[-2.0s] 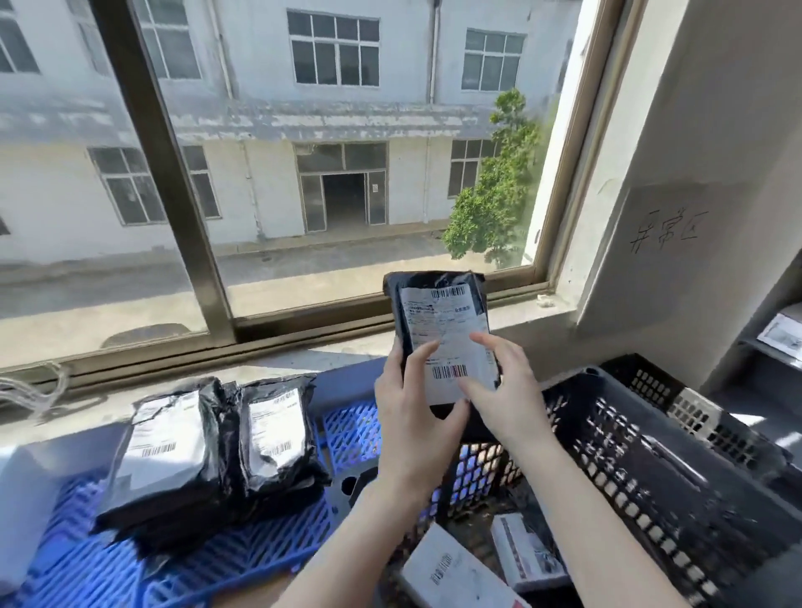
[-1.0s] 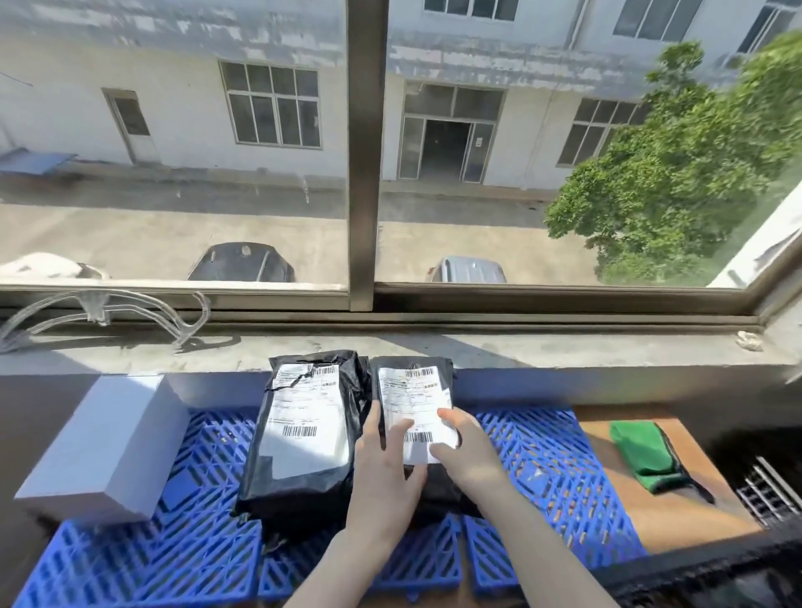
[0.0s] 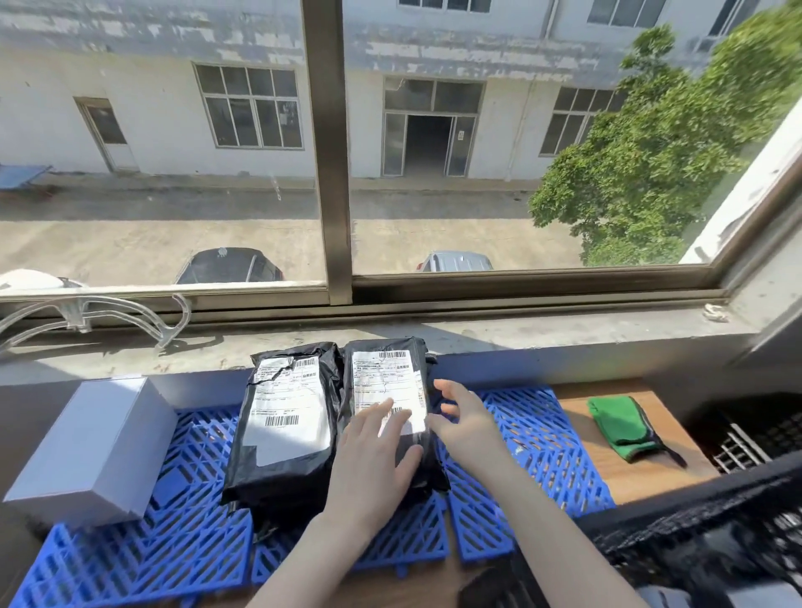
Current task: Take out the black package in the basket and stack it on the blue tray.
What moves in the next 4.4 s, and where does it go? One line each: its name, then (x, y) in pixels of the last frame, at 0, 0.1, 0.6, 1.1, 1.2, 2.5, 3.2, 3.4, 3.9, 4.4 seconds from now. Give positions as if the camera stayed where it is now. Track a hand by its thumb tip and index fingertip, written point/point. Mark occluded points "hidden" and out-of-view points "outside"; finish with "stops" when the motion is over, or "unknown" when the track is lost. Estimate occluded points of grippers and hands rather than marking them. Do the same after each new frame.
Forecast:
black package with white label: (387, 404) (390, 404) (405, 385) stops
black package with white label: outside outside outside outside outside outside outside (652, 485) (352, 389) (335, 387)
left hand: (417, 447)/(408, 416) (435, 437)/(425, 405) (761, 551)/(738, 500) outside outside outside outside (685, 593)/(659, 491) (358, 456)/(340, 391) (332, 429)/(323, 389)
right hand: (429, 414)/(432, 380) (457, 407)/(457, 373) (756, 499)/(737, 460) outside outside outside outside (685, 528)/(700, 433) (377, 429)/(390, 379) (355, 429)/(361, 387)

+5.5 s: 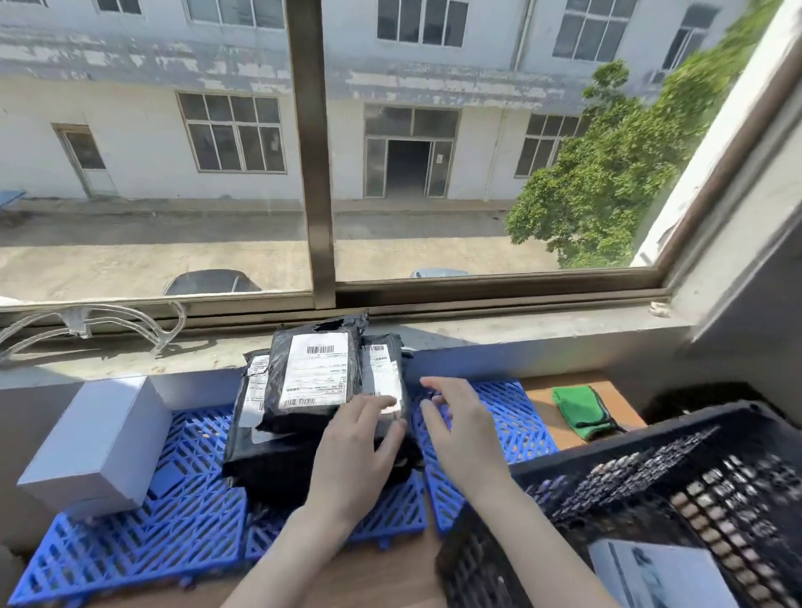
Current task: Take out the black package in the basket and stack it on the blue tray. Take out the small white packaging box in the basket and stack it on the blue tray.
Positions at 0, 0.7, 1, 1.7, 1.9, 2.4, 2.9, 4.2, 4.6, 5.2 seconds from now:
small white box with printed photos: (662, 577) (662, 577) (693, 566) (666, 562) (685, 548) (787, 472) (655, 367) (477, 404) (460, 419) (450, 411)
left hand: (402, 417)/(395, 401) (701, 591)/(665, 518) (682, 589)/(650, 516) (657, 594)/(648, 520) (680, 584)/(668, 507) (795, 537)/(761, 441) (659, 436)/(615, 361) (480, 444)/(471, 404) (467, 459)/(459, 422) (471, 443)/(457, 408)
right hand: (424, 400)/(418, 380) (709, 525)/(691, 493) (698, 571)/(674, 505) (708, 594)/(652, 509) (729, 590)/(671, 494) outside/(788, 420) (700, 388)/(731, 330) (494, 404)/(490, 395) (490, 441)/(467, 399) (493, 440)/(463, 404)

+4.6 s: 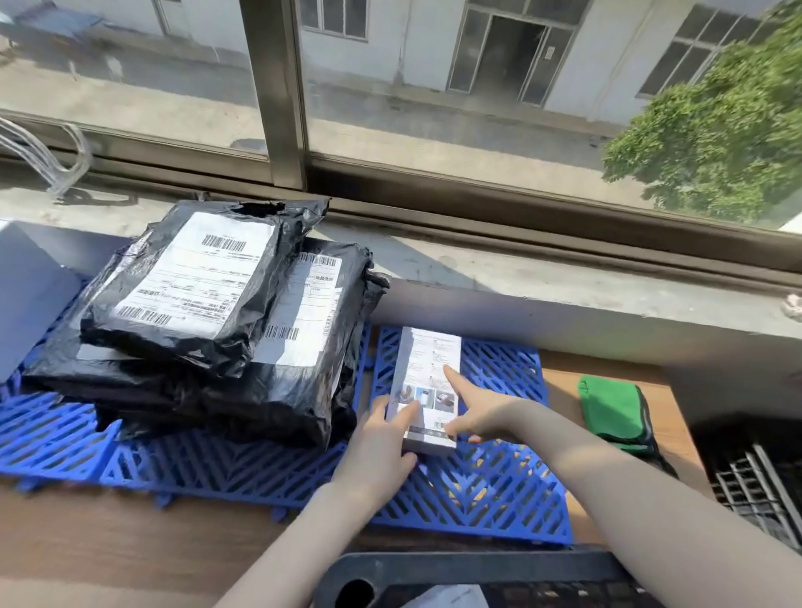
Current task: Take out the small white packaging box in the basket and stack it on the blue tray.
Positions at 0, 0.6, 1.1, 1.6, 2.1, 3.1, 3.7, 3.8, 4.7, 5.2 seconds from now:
small white box with printed photos: (426, 386) (416, 372) (418, 370) (466, 417) stops
white box with barcode and hang tab: (449, 598) (449, 598) (449, 598) (449, 598) (449, 598) outside outside outside outside outside
left hand: (411, 445)/(418, 392) (422, 428)/(419, 375) (427, 427)/(422, 377) (427, 405)/(436, 394) outside outside outside outside outside outside
right hand: (451, 431)/(444, 363) (457, 430)/(436, 368) (451, 392)/(446, 338) (622, 437)/(585, 401) outside outside outside outside outside outside

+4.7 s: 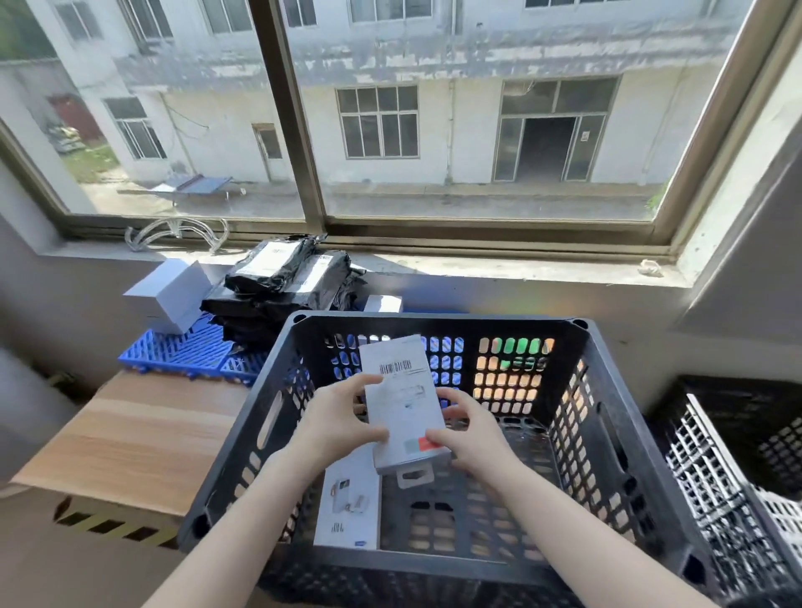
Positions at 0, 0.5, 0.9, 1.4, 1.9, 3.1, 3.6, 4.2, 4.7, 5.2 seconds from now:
white box with barcode and hang tab: (403, 401) (390, 318) (374, 257) (378, 274) (381, 308) stops
white box with product picture and orange logo: (350, 499) (350, 499) (350, 499) (350, 499) (350, 499) (350, 499) (350, 499) (367, 494) (368, 501) (389, 466)
left hand: (383, 435)/(385, 379) (382, 364)/(379, 313) (365, 292)/(361, 247) (367, 291)/(369, 262) (367, 330)/(372, 302) (353, 297)/(362, 288) (313, 261)/(317, 254) (371, 482)/(350, 436) (364, 523)/(348, 479) (395, 500)/(369, 441)
right hand: (425, 434)/(427, 389) (412, 349)/(418, 312) (395, 268)/(394, 242) (391, 285)/(395, 270) (396, 320)/(399, 307) (385, 289)/(380, 282) (361, 296)/(352, 298) (388, 478)/(381, 452) (389, 530)/(377, 498) (417, 502)/(401, 453)

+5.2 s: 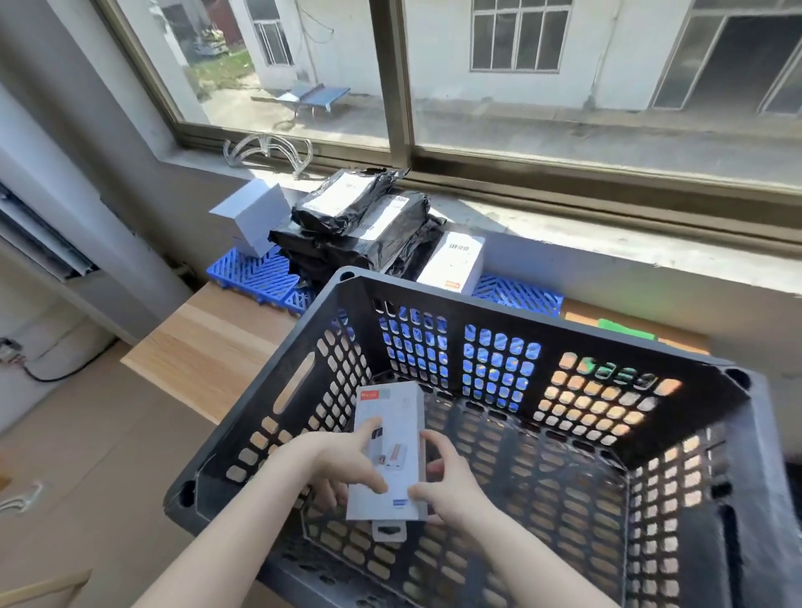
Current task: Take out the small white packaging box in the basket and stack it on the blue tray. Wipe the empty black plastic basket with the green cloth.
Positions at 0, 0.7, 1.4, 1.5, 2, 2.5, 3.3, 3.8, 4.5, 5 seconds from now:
white box with product picture and orange logo: (387, 451) (411, 310) (419, 142) (422, 152) (436, 236) stops
green cloth: (625, 330) (625, 330) (625, 330) (625, 330) (625, 330) (625, 330) (625, 330) (625, 330) (606, 335) (607, 359)
left hand: (385, 488)/(382, 411) (407, 389)/(391, 299) (406, 204)/(410, 160) (404, 207)/(415, 170) (415, 263)/(429, 249) (418, 264)/(432, 246) (410, 217)/(421, 203) (618, 280)/(629, 260) (700, 305)/(677, 291) (694, 312)/(672, 295)
right hand: (413, 493)/(413, 433) (443, 363)/(457, 296) (433, 189)/(455, 150) (436, 195)/(457, 157) (454, 268)/(465, 248) (455, 267)/(467, 242) (483, 252)/(482, 242) (633, 297)/(627, 286) (595, 359)/(589, 328) (609, 372)/(598, 360)

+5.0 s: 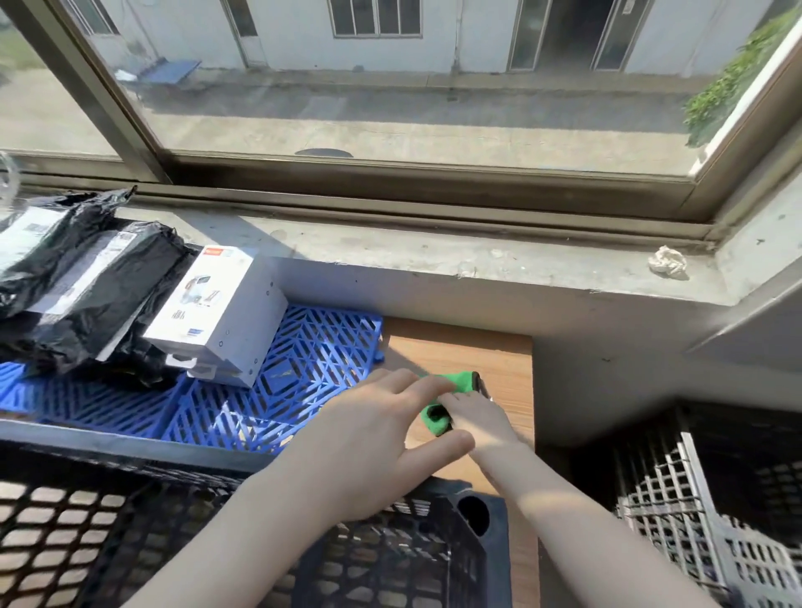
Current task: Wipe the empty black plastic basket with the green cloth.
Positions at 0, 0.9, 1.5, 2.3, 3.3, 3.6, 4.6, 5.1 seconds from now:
green cloth: (451, 401) (441, 381) outside outside outside outside outside outside
left hand: (470, 439)/(465, 373) outside/(111, 497) outside outside outside outside outside outside
right hand: (450, 424)/(439, 407) (485, 508)/(461, 423) unknown

